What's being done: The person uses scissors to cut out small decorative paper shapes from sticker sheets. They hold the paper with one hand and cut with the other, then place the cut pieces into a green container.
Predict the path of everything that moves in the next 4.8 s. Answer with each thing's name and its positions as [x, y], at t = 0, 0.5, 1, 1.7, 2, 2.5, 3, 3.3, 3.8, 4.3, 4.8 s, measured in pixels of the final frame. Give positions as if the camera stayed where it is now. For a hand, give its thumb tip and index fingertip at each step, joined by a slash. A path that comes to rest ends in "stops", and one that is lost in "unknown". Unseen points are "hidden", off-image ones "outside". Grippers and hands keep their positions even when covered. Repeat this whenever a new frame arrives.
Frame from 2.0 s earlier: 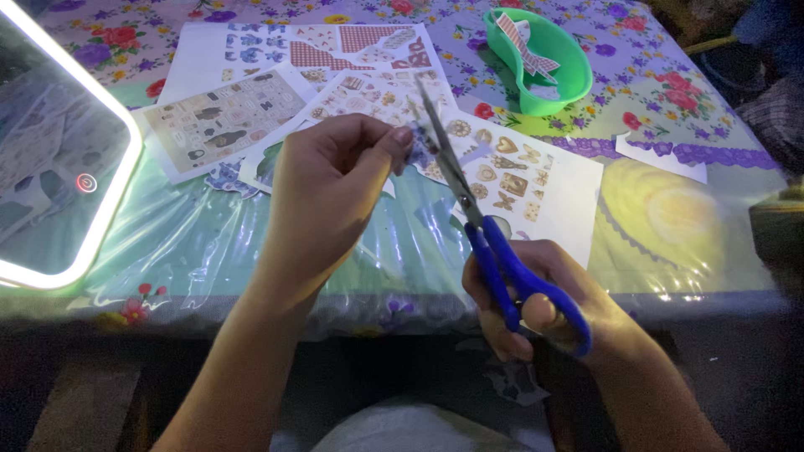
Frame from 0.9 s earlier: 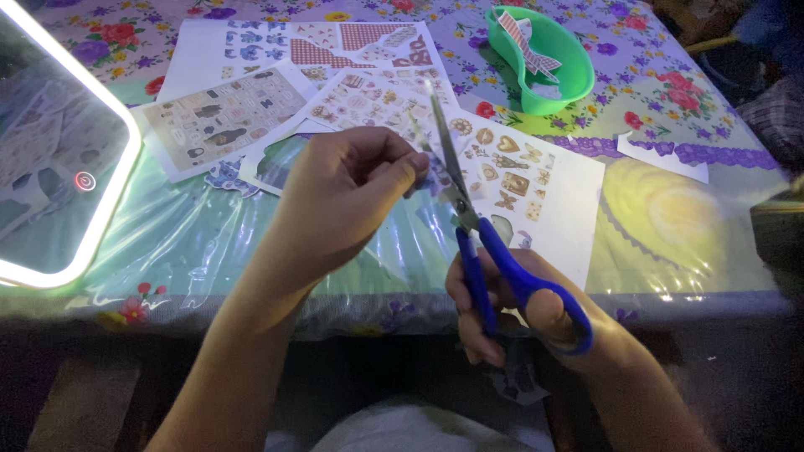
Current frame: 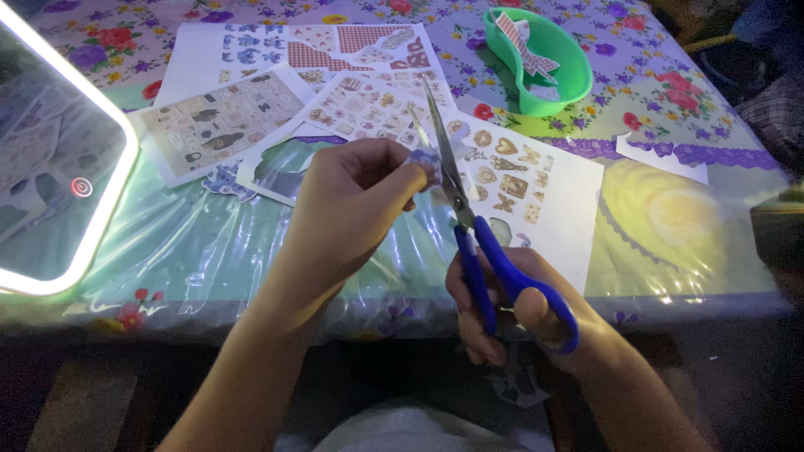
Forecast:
blue-handled scissors: [469, 222] [476, 226] [479, 228] [471, 222] [472, 207] [477, 201] [566, 165] [596, 172] [577, 181] [579, 229] [555, 257]
partly cut sticker sheet with gold designs: [455, 139] [455, 139] [455, 139] [455, 139] [455, 139] [455, 139] [465, 143] [469, 141] [474, 140] [467, 143] [477, 145]
blue cartoon paper cutout: [425, 166] [422, 171] [422, 169] [420, 157] [330, 157] hidden hidden hidden hidden hidden hidden
blue cartoon paper cutout: hidden hidden hidden hidden hidden hidden [494, 207] [491, 201] [485, 199] [480, 196] [491, 185]
left hand: [424, 166]/[428, 185] [420, 175]/[419, 194] [422, 172]/[426, 189] [405, 150]/[409, 165] [327, 155]/[316, 160] [240, 163]/[199, 139] [442, 244]/[419, 187] [487, 255]/[477, 204] [501, 196]/[493, 184] [466, 193]/[466, 186] [476, 184]/[480, 174]
right hand: [543, 305]/[469, 306] [560, 312]/[480, 306] [558, 315]/[491, 306] [518, 307]/[489, 305] [477, 267]/[472, 275] [503, 255]/[472, 271] [570, 208]/[539, 224] [600, 200]/[569, 223] [581, 226]/[552, 234] [678, 271]/[577, 306] [647, 297]/[559, 338]

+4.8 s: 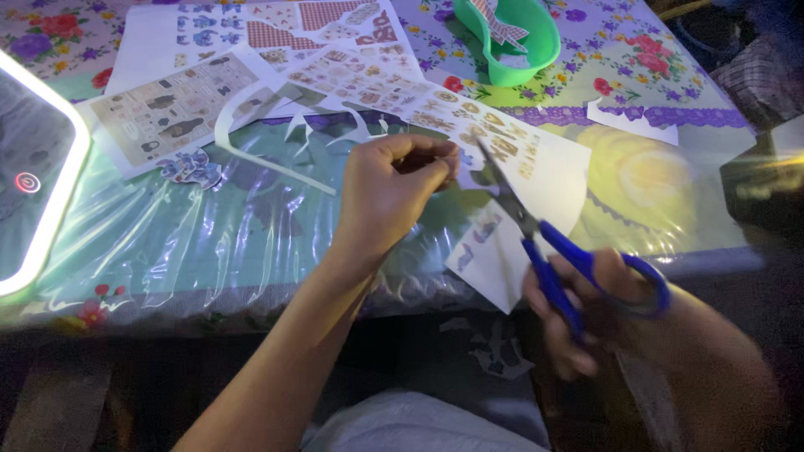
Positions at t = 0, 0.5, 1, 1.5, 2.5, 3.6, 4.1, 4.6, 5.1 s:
blue-handled scissors: [533, 231] [503, 215] [503, 212] [512, 213] [517, 214] [505, 216] [471, 203] [497, 196] [526, 201]
partly cut sticker sheet with gold designs: [450, 122] [456, 118] [453, 109] [455, 110] [453, 118] [439, 117] [443, 108] [437, 111] [449, 84]
blue cartoon paper cutout: [466, 162] [483, 156] [491, 157] [494, 163] [469, 159] [447, 159] [435, 128] [429, 126] [435, 81]
left hand: [451, 162]/[454, 152] [474, 157]/[474, 149] [480, 165]/[480, 150] [478, 169]/[481, 155] [439, 150]/[420, 122] [424, 141]/[393, 108] [436, 123]/[443, 139] [421, 120]/[435, 143] [428, 78]/[449, 86]
right hand: [624, 262]/[541, 312] [575, 249]/[480, 288] [548, 248]/[475, 278] [580, 256]/[485, 277] [603, 269]/[519, 297] [591, 273]/[529, 306] [531, 252]/[470, 284] [600, 253]/[499, 294] [650, 267]/[515, 290]

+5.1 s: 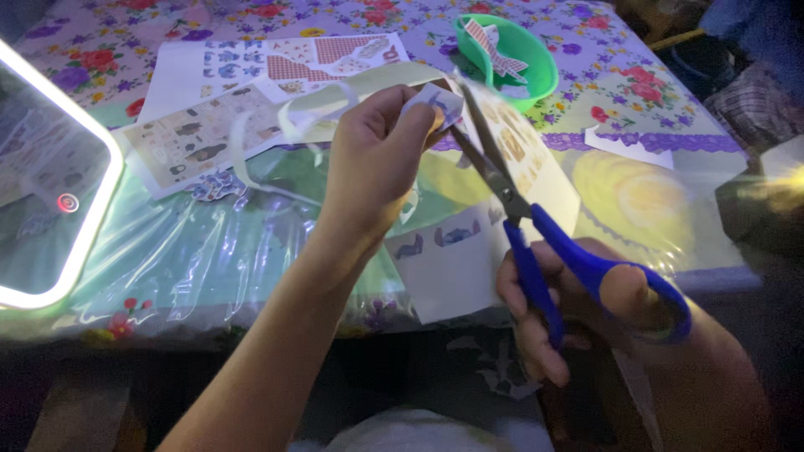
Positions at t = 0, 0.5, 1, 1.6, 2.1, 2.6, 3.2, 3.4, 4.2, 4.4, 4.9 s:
blue-handled scissors: [519, 212] [507, 234] [570, 214] [506, 202] [462, 198] [474, 200] [478, 208] [476, 211] [459, 204] [457, 205] [455, 217]
partly cut sticker sheet with gold designs: [452, 107] [455, 131] [424, 140] [417, 147] [418, 135] [421, 135] [429, 139] [429, 140] [427, 163] stops
blue cartoon paper cutout: [438, 104] [442, 134] [405, 130] [413, 142] [398, 154] [410, 160] [398, 150] [390, 145] [405, 152] [403, 145] [392, 154]
left hand: [432, 102]/[451, 109] [438, 130]/[442, 148] [391, 122]/[388, 150] [398, 148]/[401, 169] [388, 167]/[396, 199] [396, 171]/[394, 211] [371, 145]/[388, 161] [361, 132]/[375, 153] [384, 144]/[393, 170] [379, 141]/[387, 171] [371, 133]/[382, 150]
right hand: [623, 269]/[511, 296] [609, 270]/[496, 324] [735, 224]/[599, 324] [625, 203]/[527, 290] [547, 232]/[490, 272] [572, 224]/[494, 277] [576, 251]/[515, 289] [572, 260]/[515, 294] [541, 252]/[461, 292] [536, 263]/[467, 290] [544, 279]/[478, 298]

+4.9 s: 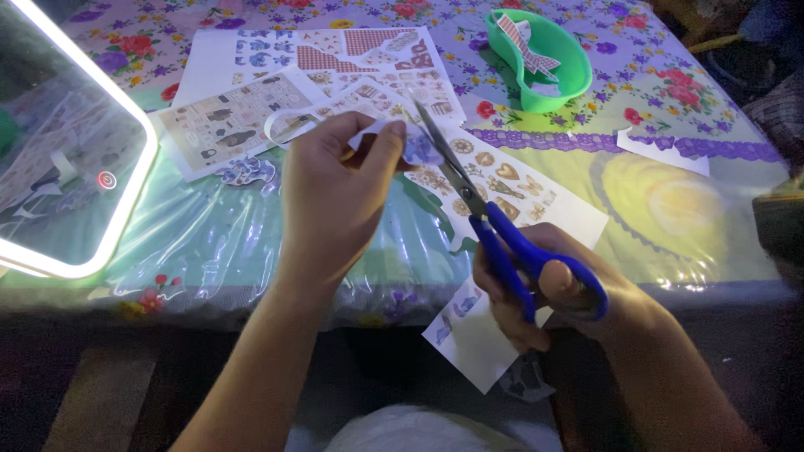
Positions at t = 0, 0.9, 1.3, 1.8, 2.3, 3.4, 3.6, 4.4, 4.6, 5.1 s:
blue-handled scissors: [480, 211] [467, 210] [466, 213] [469, 214] [470, 215] [464, 200] [472, 187] [516, 177] [516, 169] [476, 167]
blue cartoon paper cutout: [418, 147] [413, 140] [411, 145] [425, 159] [416, 149] [425, 160] [360, 159] hidden hidden hidden
left hand: [399, 125]/[408, 142] [364, 104]/[394, 146] [409, 140]/[418, 160] [425, 157]/[426, 178] [400, 144]/[407, 160] [411, 164]/[412, 175] [351, 158]/[336, 156] [395, 212]/[383, 187] [309, 173]/[304, 158] [273, 181]/[225, 164]
right hand: [572, 277]/[499, 295] [530, 288]/[482, 301] [524, 286]/[482, 302] [540, 284]/[480, 301] [536, 292]/[483, 302] [502, 256]/[470, 283] [495, 239]/[471, 267] [522, 208]/[513, 242] [524, 214]/[516, 238] [478, 222]/[478, 240]

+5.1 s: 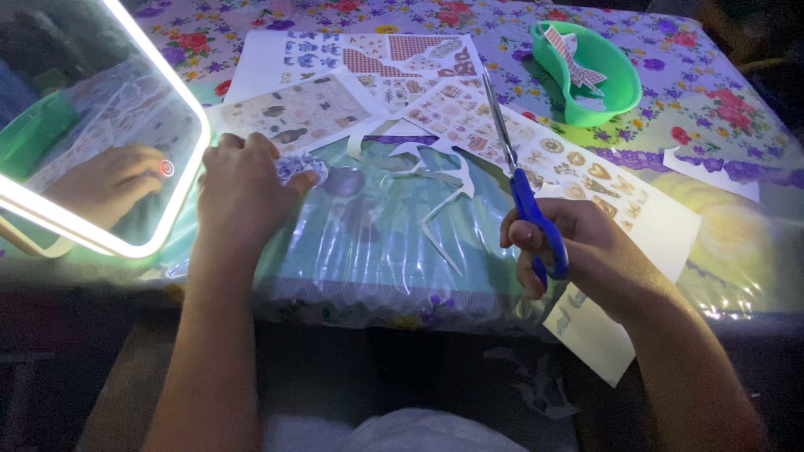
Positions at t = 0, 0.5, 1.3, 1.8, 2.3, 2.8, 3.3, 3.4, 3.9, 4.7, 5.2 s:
blue-handled scissors: [516, 175] [526, 172] [526, 174] [523, 176] [644, 155] [640, 153] [658, 143] [664, 144] [696, 176] [604, 190] [583, 231]
partly cut sticker sheet with gold designs: [525, 143] [525, 143] [525, 143] [525, 143] [525, 143] [525, 143] [525, 143] [525, 143] [541, 160] [532, 144] [532, 159]
small beige sticker sheet: [291, 118] [343, 128] [361, 126] stops
pile of blue paper cutouts: [299, 169] [300, 168] [306, 176] [318, 179] [498, 91] [616, 99] stops
left hand: [313, 179]/[270, 161] [305, 168]/[282, 150] [324, 194]/[299, 163] [324, 191]/[305, 166] [486, 106]/[491, 79] [567, 52]/[553, 49] [508, 113]/[504, 109] [497, 137]/[500, 130] [527, 237]/[518, 194] [537, 194]/[517, 178] [464, 155]/[457, 133]
right hand: [518, 229]/[513, 247] [526, 222]/[514, 242] [524, 225]/[514, 242] [524, 221]/[510, 244] [663, 187]/[591, 204] [656, 177]/[588, 198] [670, 173]/[605, 196] [690, 173]/[620, 189] [723, 204]/[661, 227] [627, 218]/[586, 240] [610, 247]/[586, 283]

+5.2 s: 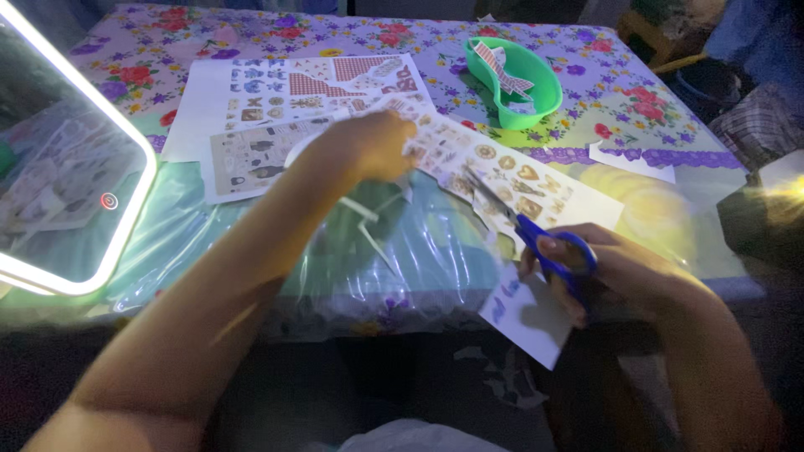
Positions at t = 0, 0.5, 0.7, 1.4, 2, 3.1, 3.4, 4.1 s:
blue-handled scissors: [518, 222] [516, 223] [519, 219] [558, 164] [524, 179] [442, 124] [508, 122] [513, 173]
partly cut sticker sheet with gold designs: [472, 161] [465, 164] [462, 163] [407, 153] [360, 166] [362, 158] [364, 136] [383, 120]
left hand: [409, 162]/[401, 141] [390, 136]/[359, 87] [378, 87]/[374, 46] [497, 267]/[475, 216] [345, 246]/[354, 214] [470, 299]/[452, 234] [416, 251]/[343, 214] [409, 234]/[414, 205]
right hand: [540, 234]/[527, 271] [558, 241]/[532, 276] [557, 243]/[534, 272] [570, 189]/[550, 206] [537, 201]/[522, 220] [435, 151]/[433, 124] [443, 154]/[470, 151] [438, 159]/[447, 149]

